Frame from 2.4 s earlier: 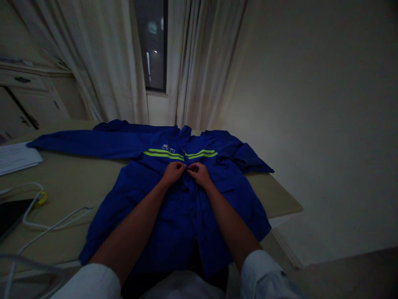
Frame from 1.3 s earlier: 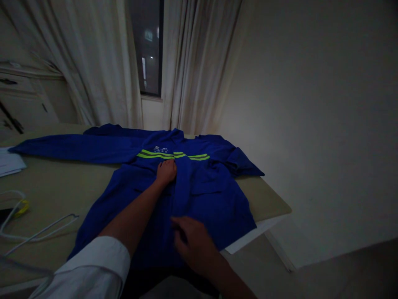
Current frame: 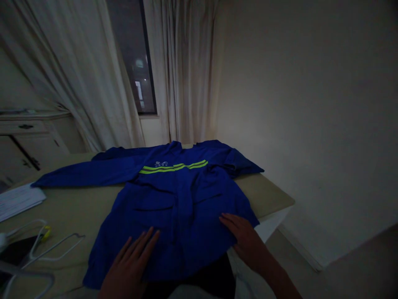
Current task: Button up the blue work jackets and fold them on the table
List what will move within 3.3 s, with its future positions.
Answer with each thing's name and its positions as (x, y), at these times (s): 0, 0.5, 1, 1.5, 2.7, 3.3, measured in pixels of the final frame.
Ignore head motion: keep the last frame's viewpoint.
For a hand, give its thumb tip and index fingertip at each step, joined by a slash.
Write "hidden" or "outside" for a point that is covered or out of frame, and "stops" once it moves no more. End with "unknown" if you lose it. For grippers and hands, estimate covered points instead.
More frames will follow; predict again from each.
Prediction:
blue work jacket with neon stripes: (179, 194) (180, 196) (183, 204) (181, 203) (186, 198) (186, 197)
right hand: (241, 246)/(219, 218) (256, 211)/(245, 194) (250, 218)/(240, 192) (186, 180)/(187, 176) (204, 164)/(205, 160) (245, 122)/(241, 121)

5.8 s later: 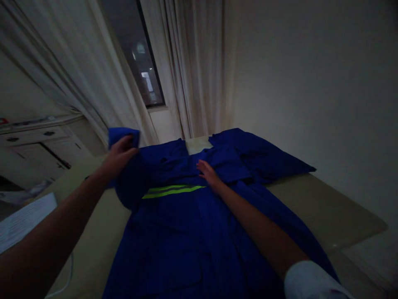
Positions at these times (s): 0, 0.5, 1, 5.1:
blue work jacket with neon stripes: (196, 220) (203, 211) (200, 205) hidden
left hand: (143, 147)/(140, 140) (159, 168)/(153, 171) (166, 174)/(161, 178) (235, 204)/(233, 197)
right hand: (199, 161)/(197, 159) (216, 163)/(224, 154) (231, 165)/(240, 157) unknown

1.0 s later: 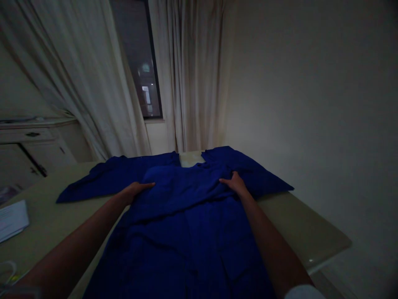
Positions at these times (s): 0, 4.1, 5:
blue work jacket with neon stripes: (190, 220) hidden (261, 174)
blue work jacket with neon stripes and dark stains: (115, 174) (115, 174) (152, 190)
left hand: (159, 185)/(152, 189) (224, 218)/(222, 211) (197, 191)/(199, 186)

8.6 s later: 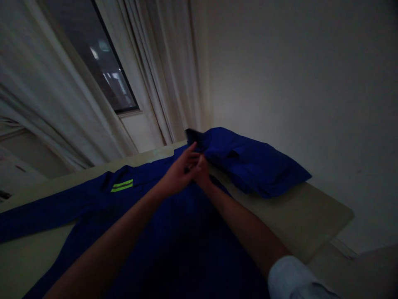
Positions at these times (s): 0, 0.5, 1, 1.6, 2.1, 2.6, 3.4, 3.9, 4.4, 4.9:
blue work jacket with neon stripes and dark stains: (162, 228) (172, 223) (155, 215) (162, 235) (162, 235) (162, 235) (178, 229) (170, 222) (167, 221) (169, 215)
left hand: (195, 169)/(193, 151) (165, 245)/(167, 215) (153, 250)/(151, 221) (132, 240)/(140, 220) outside outside (182, 222)/(186, 210) (178, 226)/(184, 223) (171, 222)/(181, 218) (154, 187)/(159, 174)
right hand: (187, 159)/(197, 145) (229, 134)/(228, 130) unknown

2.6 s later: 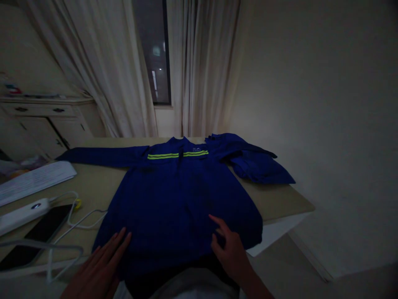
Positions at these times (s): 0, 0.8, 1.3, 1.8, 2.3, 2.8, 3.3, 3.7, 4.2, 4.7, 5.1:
blue work jacket with neon stripes and dark stains: (182, 189) (190, 187) (184, 184) (182, 183) (182, 183) (182, 182) (185, 185) (185, 186) (186, 189) stops
left hand: (113, 266)/(130, 237) (195, 181)/(198, 177) (193, 181)/(197, 181) (189, 178)/(196, 177) (178, 160)/(182, 153) (183, 158)/(183, 154) (184, 155)/(184, 151) outside unknown
right hand: (213, 236)/(209, 214) (189, 173)/(184, 165) (179, 157)/(179, 151) (181, 155)/(179, 152) (183, 154)/(181, 149) (187, 176)/(183, 171) (200, 258)/(198, 261) (204, 249)/(205, 249) (199, 257)/(201, 260) (201, 259)/(202, 262) (202, 261)/(200, 266)

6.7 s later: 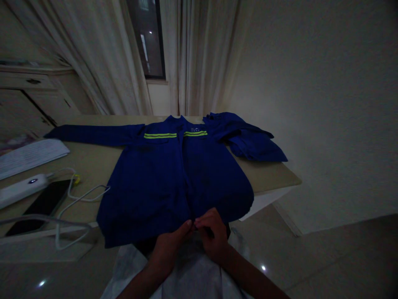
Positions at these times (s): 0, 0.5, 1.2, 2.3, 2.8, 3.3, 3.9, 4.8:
blue work jacket with neon stripes and dark stains: (182, 168) (183, 168) (182, 168) (183, 172) (181, 165) (182, 162) stops
left hand: (192, 231)/(192, 226) (194, 230)/(191, 244) (191, 224)/(192, 240) unknown
right hand: (201, 224)/(197, 226) (200, 233)/(192, 231) (195, 216)/(196, 216) (186, 158)/(188, 156) (178, 132)/(181, 130) (181, 137)/(179, 137) (180, 138)/(180, 139) (175, 133)/(176, 131)

